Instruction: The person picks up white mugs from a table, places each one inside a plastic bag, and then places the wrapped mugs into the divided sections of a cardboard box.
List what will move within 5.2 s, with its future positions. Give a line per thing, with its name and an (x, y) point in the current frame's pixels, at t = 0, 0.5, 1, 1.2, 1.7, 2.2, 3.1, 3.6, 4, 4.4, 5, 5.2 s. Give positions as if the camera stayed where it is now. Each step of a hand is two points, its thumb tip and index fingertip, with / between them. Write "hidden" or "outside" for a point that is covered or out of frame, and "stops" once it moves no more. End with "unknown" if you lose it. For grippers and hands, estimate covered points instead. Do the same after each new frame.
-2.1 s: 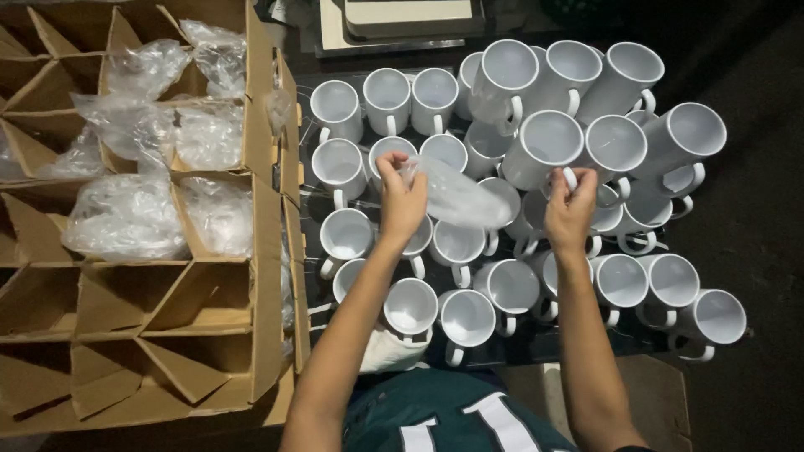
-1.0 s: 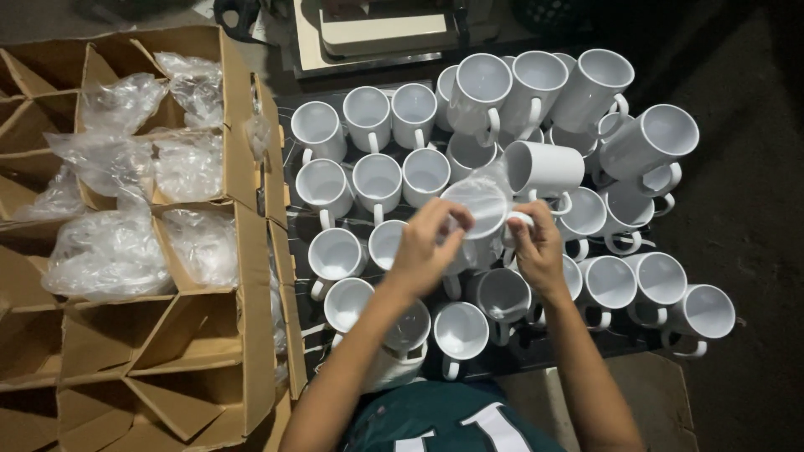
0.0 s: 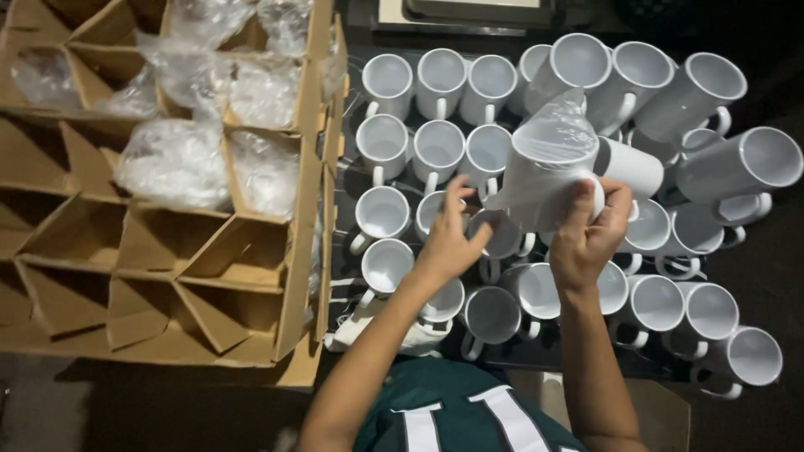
white mug: (550, 169) (520, 175) (459, 216) (460, 228) (416, 226) (253, 209) (282, 249) stops
clear plastic bag: (548, 161) (518, 168) (458, 210) (460, 221) (415, 220) (247, 211) (276, 251) stops
clear plastic bag: (265, 173) (265, 173) (265, 173) (265, 173) (265, 173) (265, 173) (265, 173) (265, 173) (286, 172) (271, 172) (283, 181) (302, 176)
left hand: (487, 226)/(459, 181) (459, 233)/(457, 232) (480, 223)/(491, 222) (506, 262)/(488, 226) (377, 231)/(381, 223) (160, 211)/(178, 193) (232, 268)/(231, 254) (289, 201)/(300, 181) (294, 172)/(281, 163) (227, 143)/(227, 169) (245, 189)/(265, 141) (306, 210)/(267, 131)
right hand: (587, 185)/(583, 191) (575, 183)/(568, 191) (506, 217)/(501, 215) (501, 228)/(491, 225) (379, 293)/(370, 229) (292, 248)/(311, 127) (289, 264)/(265, 228) (574, 226)/(603, 192) (553, 242)/(557, 219) (294, 213)/(270, 157) (296, 196)/(285, 149) (310, 162)/(304, 148)

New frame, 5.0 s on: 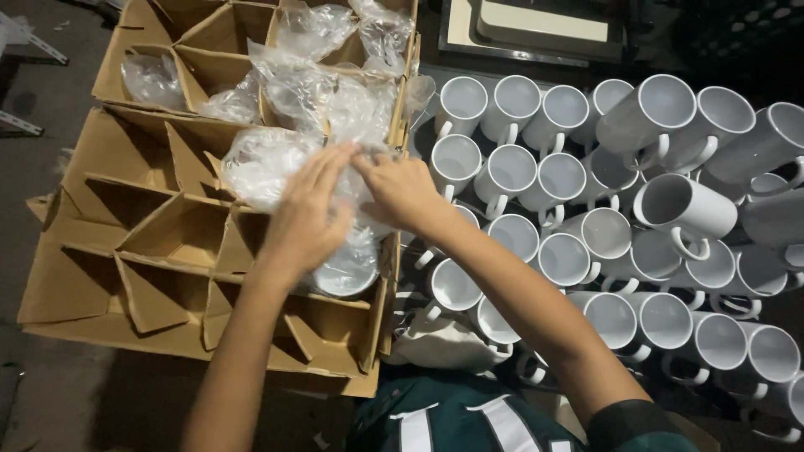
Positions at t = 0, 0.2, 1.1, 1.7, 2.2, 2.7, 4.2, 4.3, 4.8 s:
white mug: (688, 206) (688, 206) (688, 206) (688, 206) (688, 206) (688, 206) (773, 266) (737, 307) (733, 311)
clear plastic bag: (357, 188) (377, 186) (620, 209) (664, 233) (656, 274) (693, 258) (703, 247) (731, 249) (801, 286)
left hand: (324, 194)/(358, 150) (377, 219)/(349, 139) (526, 208)/(565, 187) (613, 188)/(606, 192) (632, 210)/(639, 200) (625, 206)/(601, 180) (679, 204)/(670, 202) (709, 215)/(707, 206) (736, 349)/(698, 337)
right hand: (364, 204)/(358, 157) (389, 172)/(383, 159) (725, 209)/(705, 206) (768, 242)/(748, 245) (653, 274)/(649, 249) (707, 271)/(695, 239) outside outside outside/(803, 351)

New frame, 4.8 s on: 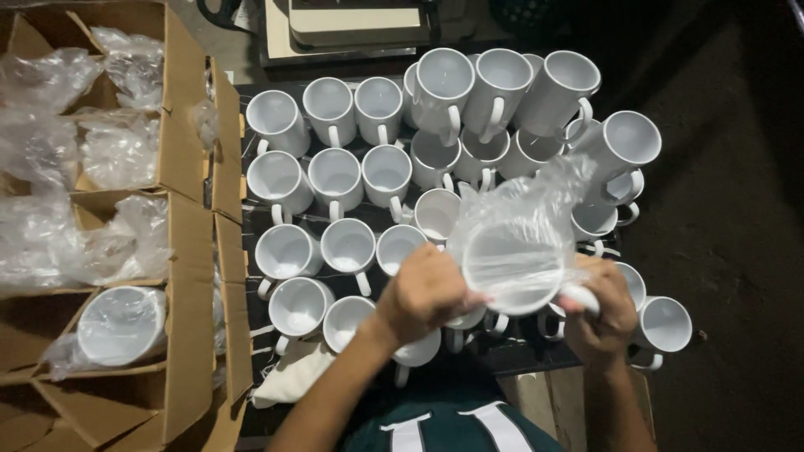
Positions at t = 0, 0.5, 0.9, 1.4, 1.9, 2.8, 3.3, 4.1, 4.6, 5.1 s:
white mug: (515, 264) (518, 224) (424, 243) (327, 229) (189, 360) (177, 386) (186, 385) (152, 386) stops
clear plastic bag: (521, 232) (516, 232) (426, 233) (336, 217) (215, 363) (195, 384) (192, 381) (150, 391) stops
clear plastic bag: (128, 240) (128, 240) (128, 240) (128, 240) (128, 240) (128, 240) (139, 235) (346, 190) (433, 215) (500, 193)
clear plastic bag: hidden hidden hidden hidden hidden hidden hidden hidden (408, 244) (392, 217)
left hand: (485, 307)/(455, 303) (512, 333)/(498, 353) (445, 268)/(474, 267) (309, 307)/(323, 300) outside/(66, 442) outside/(46, 396) (107, 397)/(62, 372) (359, 243)/(296, 167) (388, 196)/(422, 196) (358, 208)/(344, 174)
right hand: (555, 312)/(556, 291) (578, 259)/(553, 255) (478, 248)/(461, 242) (333, 282)/(336, 241) (118, 313)/(159, 303) (108, 371)/(92, 381) (136, 261)/(96, 203) (338, 248)/(319, 195) (447, 237)/(448, 183) (523, 207)/(514, 198)

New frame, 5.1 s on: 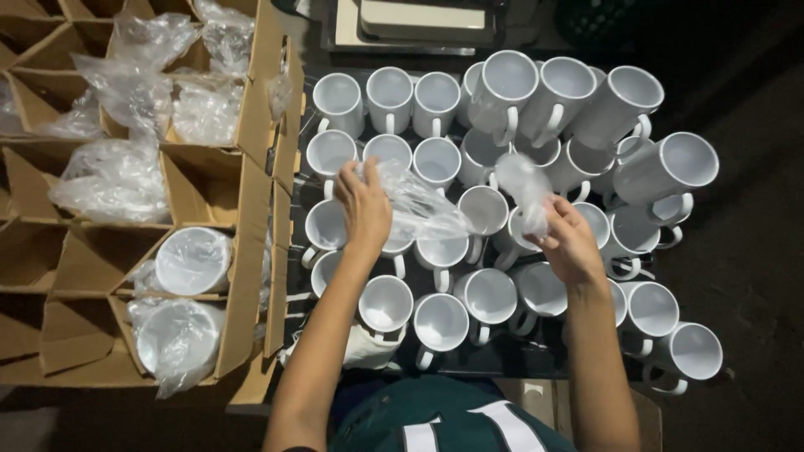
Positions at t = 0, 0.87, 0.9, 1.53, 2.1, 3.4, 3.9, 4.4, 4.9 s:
white mug: (505, 90) (505, 90) (505, 90) (505, 90) (496, 95) (504, 248) (526, 166) (451, 189) (430, 187)
clear plastic bag: (525, 192) (515, 203) (518, 203) (483, 232) (433, 207) (519, 200) (527, 161) (450, 183) (434, 185)
clear plastic bag: (418, 201) (415, 219) stops
left hand: (383, 195)/(373, 160) (465, 202)/(475, 184) (468, 204)/(477, 184) (454, 218)/(458, 203) (371, 162)/(368, 154) (526, 244)/(555, 206) (481, 212)/(472, 194) (441, 143)/(459, 156) (461, 250)/(468, 251)
right hand: (547, 208)/(538, 199) (601, 198)/(569, 184) (610, 195)/(564, 179) (534, 246)/(528, 202) (492, 116)/(498, 123) (559, 236)/(545, 218) (590, 193)/(576, 189) (481, 190)/(480, 187) (484, 197)/(462, 186)

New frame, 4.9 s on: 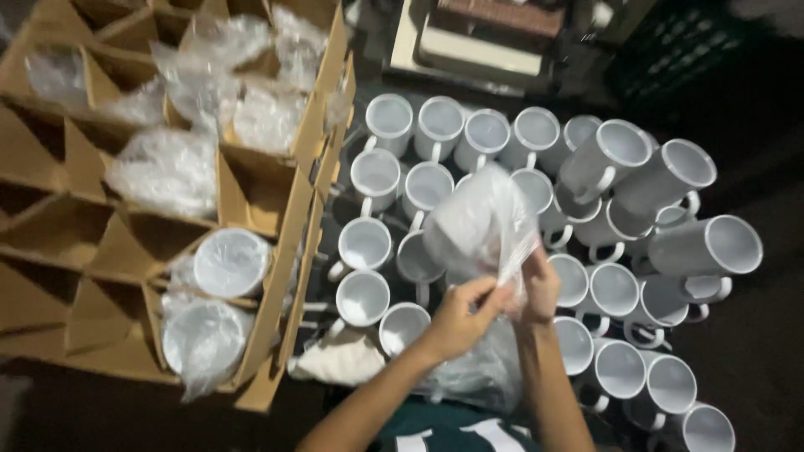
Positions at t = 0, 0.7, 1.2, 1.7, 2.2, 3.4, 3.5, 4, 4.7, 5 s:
white mug: (481, 223) (366, 184) (263, 198) (261, 195) (270, 199) stops
white mug: (609, 157) (609, 157) (609, 157) (609, 157) (609, 157) (609, 157) (620, 167) (625, 197) (578, 320) (647, 307)
clear plastic bag: (486, 223) (372, 196) (264, 188) (262, 191) (268, 197) stops
clear plastic bag: (477, 367) (465, 360) (385, 344) (377, 349) (388, 304) (518, 228) (520, 240) (509, 257) (638, 321) (681, 313)
left hand: (510, 298)/(514, 299) (445, 361)/(467, 333) (368, 340)/(384, 321) (366, 340)/(378, 323) (370, 289)/(368, 257) (441, 202)/(450, 203) (437, 207)/(444, 204) (464, 237)/(446, 219) (589, 360)/(581, 338) (563, 357)/(553, 341)
right hand: (537, 247)/(512, 229) (407, 218)/(404, 192) (267, 127)/(260, 143) (230, 148)/(212, 145) (376, 191)/(366, 177) (648, 201)/(636, 197) (621, 190)/(606, 196) (657, 211)/(648, 231) (613, 371)/(616, 351) (717, 370)/(685, 342)

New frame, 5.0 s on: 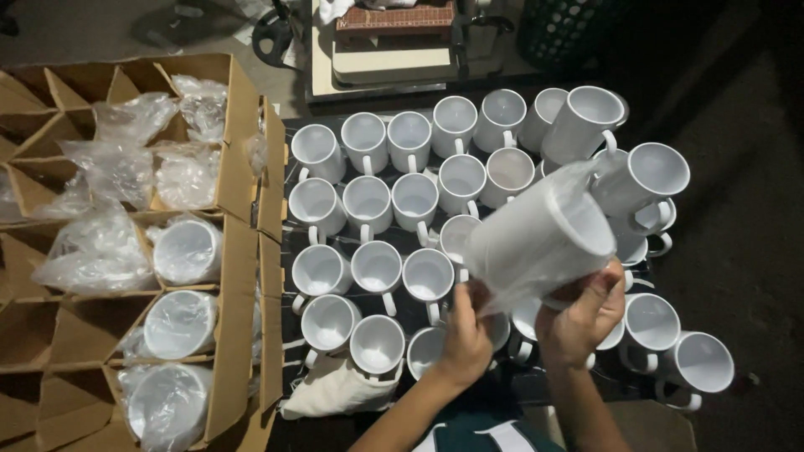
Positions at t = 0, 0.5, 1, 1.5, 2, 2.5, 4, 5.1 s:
white mug: (543, 239) (404, 275) (228, 258) (99, 312) (104, 344) (114, 328) (81, 332) (81, 332)
clear plastic bag: (546, 234) (405, 265) (229, 250) (110, 310) (115, 342) (124, 324) (90, 330) (90, 330)
clear plastic bag: hidden hidden hidden hidden (79, 262) (76, 264) (322, 248) (517, 282)
left hand: (495, 310)/(482, 299) (444, 317)/(450, 288) (290, 369)/(233, 303) (162, 379)/(140, 334) (50, 391)/(12, 379) (147, 320)/(105, 308) (285, 274)/(273, 236) (501, 275)/(496, 262)
right hand: (600, 275)/(577, 259) (461, 274)/(449, 262) (254, 298)/(253, 266) (144, 289)/(115, 281) (157, 310)/(117, 301) (94, 270)/(66, 252) (370, 212)/(358, 213) (552, 275)/(545, 263)

